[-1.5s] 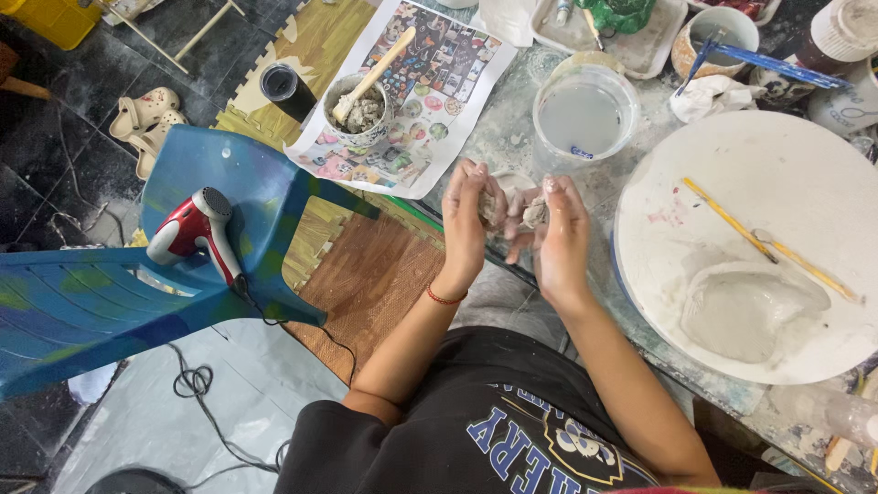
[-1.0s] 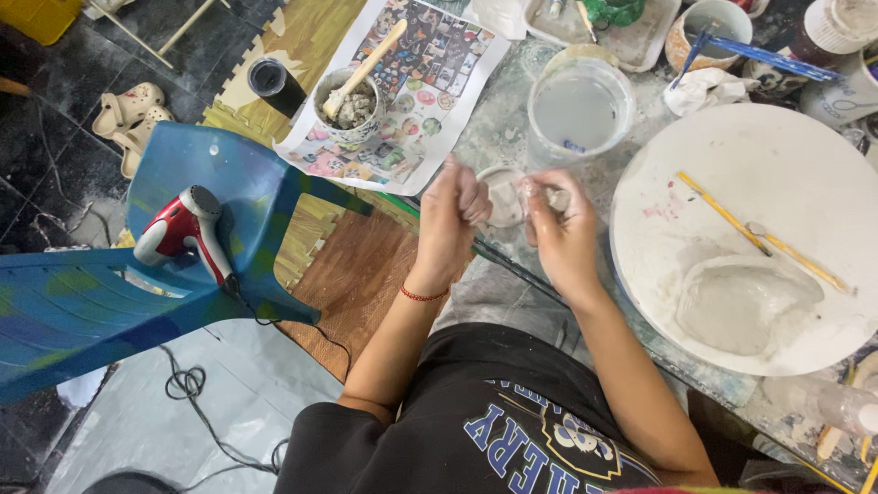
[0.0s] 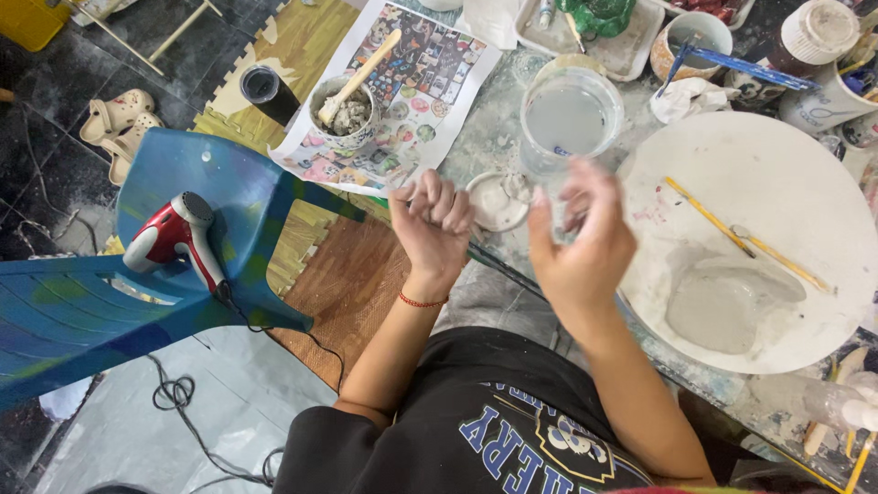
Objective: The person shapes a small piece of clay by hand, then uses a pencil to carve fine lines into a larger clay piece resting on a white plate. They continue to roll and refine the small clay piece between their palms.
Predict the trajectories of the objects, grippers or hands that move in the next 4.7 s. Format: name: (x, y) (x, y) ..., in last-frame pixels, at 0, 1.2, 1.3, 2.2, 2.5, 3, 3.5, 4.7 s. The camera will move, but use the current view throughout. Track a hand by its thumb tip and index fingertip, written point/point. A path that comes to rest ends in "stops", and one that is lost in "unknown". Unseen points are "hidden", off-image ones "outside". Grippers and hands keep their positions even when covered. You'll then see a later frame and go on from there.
grey clay lump: hidden (515, 276) (515, 276) (517, 297) (513, 286) (501, 284) (525, 284) (504, 273)
left hand: (411, 180)/(428, 202) (503, 225)/(545, 177) (498, 229)/(546, 178) (463, 237)/(530, 200) (488, 226)/(518, 173) (478, 246)/(503, 175) (517, 275)/(518, 280) (514, 271)/(516, 265)
right hand: (535, 197)/(571, 162) (519, 279)/(516, 234) (522, 280)/(521, 233) (507, 295)/(499, 261) (508, 285)/(497, 248) (504, 279)/(518, 278) (535, 273)/(534, 274) (527, 277)/(533, 255)

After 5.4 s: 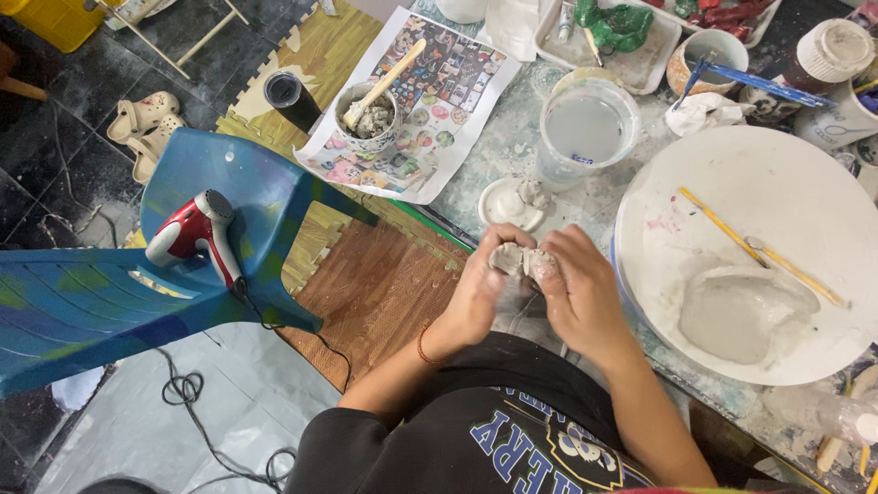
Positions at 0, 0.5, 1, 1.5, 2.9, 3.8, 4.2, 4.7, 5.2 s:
grey clay lump: (521, 261) (529, 262) (498, 277) (479, 255) (513, 234) stops
blue paintbrush: (580, 161) (580, 161) (580, 161) (587, 156) (631, 258) (635, 256) (663, 179) (647, 273) (623, 270)
left hand: (499, 262)/(528, 250) (506, 259)/(541, 217) (480, 243)/(530, 205) (462, 210)/(469, 234) (485, 194)/(515, 174) (491, 197)/(506, 177) (479, 197)/(501, 174) stops
right hand: (539, 265)/(544, 246) (551, 259)/(557, 237) (505, 275)/(537, 257) (597, 157)/(596, 147) (721, 269)/(722, 264) (731, 266)/(722, 266) (687, 207)/(689, 195) (733, 303)/(742, 288) (695, 292)/(707, 277)

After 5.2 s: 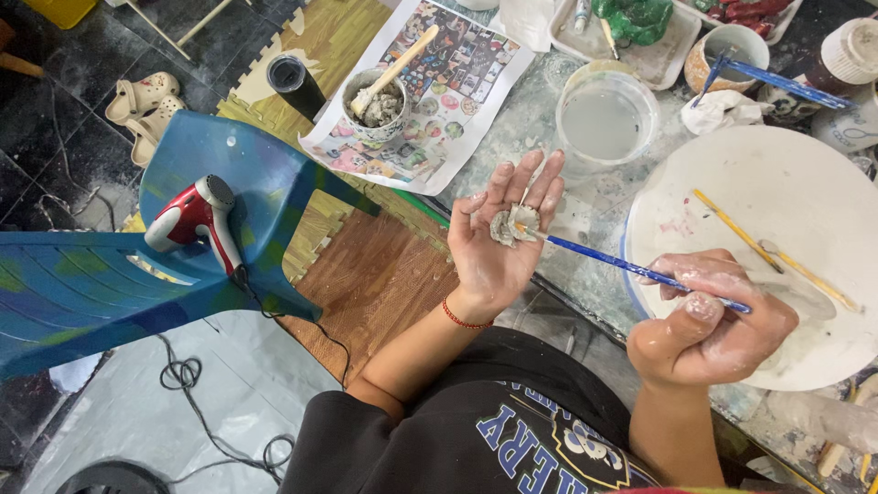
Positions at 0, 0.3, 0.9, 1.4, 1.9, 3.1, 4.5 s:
grey clay lump: (514, 225) (518, 227) (519, 229) (519, 250) (518, 253) (530, 287) (545, 268)
blue paintbrush: (634, 269) (614, 272) (734, 272) (611, 156) stops
left hand: (480, 192)/(512, 165) (481, 193)/(516, 171) (489, 196)/(512, 170) (491, 208)/(518, 193) (500, 210)/(534, 191) (501, 232)/(565, 189) (523, 233)/(581, 217)
right hand: (709, 295)/(721, 279) (677, 297)/(695, 281) (815, 318)/(830, 294) (569, 253)/(585, 233) (516, 283)/(523, 266) (523, 293)/(538, 279) (553, 273)/(560, 256)

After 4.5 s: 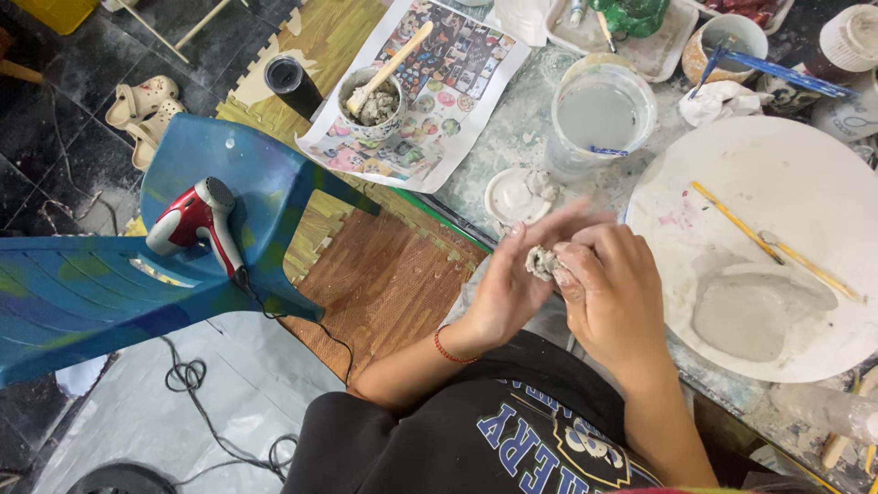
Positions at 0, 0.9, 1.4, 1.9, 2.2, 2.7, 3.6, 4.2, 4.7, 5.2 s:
grey clay lump: (545, 263) (563, 277) (568, 274) (571, 282) (572, 278) (573, 286) (567, 293) (580, 277) (559, 283) (555, 291)
left hand: (521, 229)/(580, 211) (564, 291)/(574, 283) (563, 296)/(581, 281) (538, 271)/(565, 307) (575, 293)/(572, 297) (572, 318)/(582, 306) (573, 315)/(582, 307) (561, 312)/(569, 305) (531, 253)/(583, 294) (558, 286)/(559, 303)
right hand: (553, 268)/(559, 251) (586, 286)/(540, 252) (573, 279)/(552, 268) (573, 288)/(559, 240) (608, 306)/(576, 232) (592, 288)/(563, 271) (564, 307)/(544, 273) (566, 278)/(562, 258) (558, 288)/(554, 266) (580, 312)/(555, 251)

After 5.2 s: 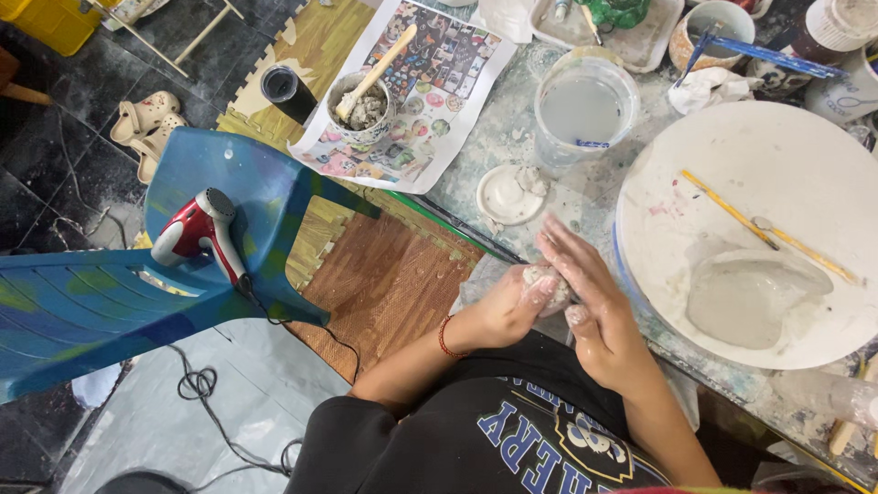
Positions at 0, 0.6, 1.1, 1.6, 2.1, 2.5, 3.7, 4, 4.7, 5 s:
grey clay lump: (547, 288) (551, 287) (545, 295) (555, 286) (568, 283) (644, 294) (583, 276) (579, 277) (587, 279) (600, 280)
left hand: (551, 283)/(554, 300) (517, 284)/(565, 289) (519, 255)/(567, 296) (556, 290)/(570, 289) (501, 256)/(566, 259) (504, 246)/(545, 299) (576, 280)/(618, 252) (552, 261)/(618, 247) (578, 280)/(609, 267) (591, 288)/(613, 266)
right hand: (570, 308)/(545, 248) (563, 281)/(534, 261) (539, 304)/(539, 274) (573, 289)/(555, 255) (527, 295)/(559, 245) (639, 310)/(624, 277) (625, 272)/(572, 262) (589, 282)/(559, 278) (641, 301)/(566, 267) (639, 280)/(584, 246)

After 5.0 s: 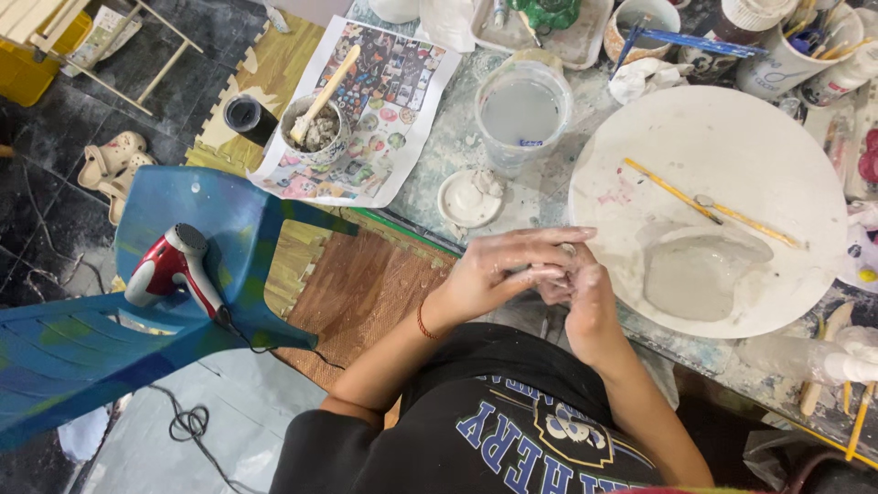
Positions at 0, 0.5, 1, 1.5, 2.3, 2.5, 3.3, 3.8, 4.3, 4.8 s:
grey clay lump: (560, 272) (560, 275) (586, 264) (566, 263) (569, 285) (570, 290) (556, 300) (532, 300) (468, 287) (424, 225)
blue paintbrush: (530, 143) (530, 143) (530, 143) (530, 143) (530, 143) (530, 143) (530, 143) (530, 143) (530, 143) (573, 141)
left hand: (551, 281)/(569, 257) (541, 275)/(596, 220) (592, 263)/(619, 240) (555, 192)/(635, 168) (529, 232)/(600, 171) (558, 242)/(611, 217) (491, 213)/(613, 179) (523, 248)/(587, 192) (432, 231)/(482, 185) (356, 188)/(391, 117)
right hand: (595, 268)/(544, 240) (573, 267)/(553, 262) (579, 283)/(561, 262) (550, 287)/(572, 235) (486, 333)/(481, 214) (573, 263)/(634, 155) (568, 306)/(588, 246) (557, 283)/(548, 248) (517, 281)/(519, 226) (612, 147)/(616, 143)

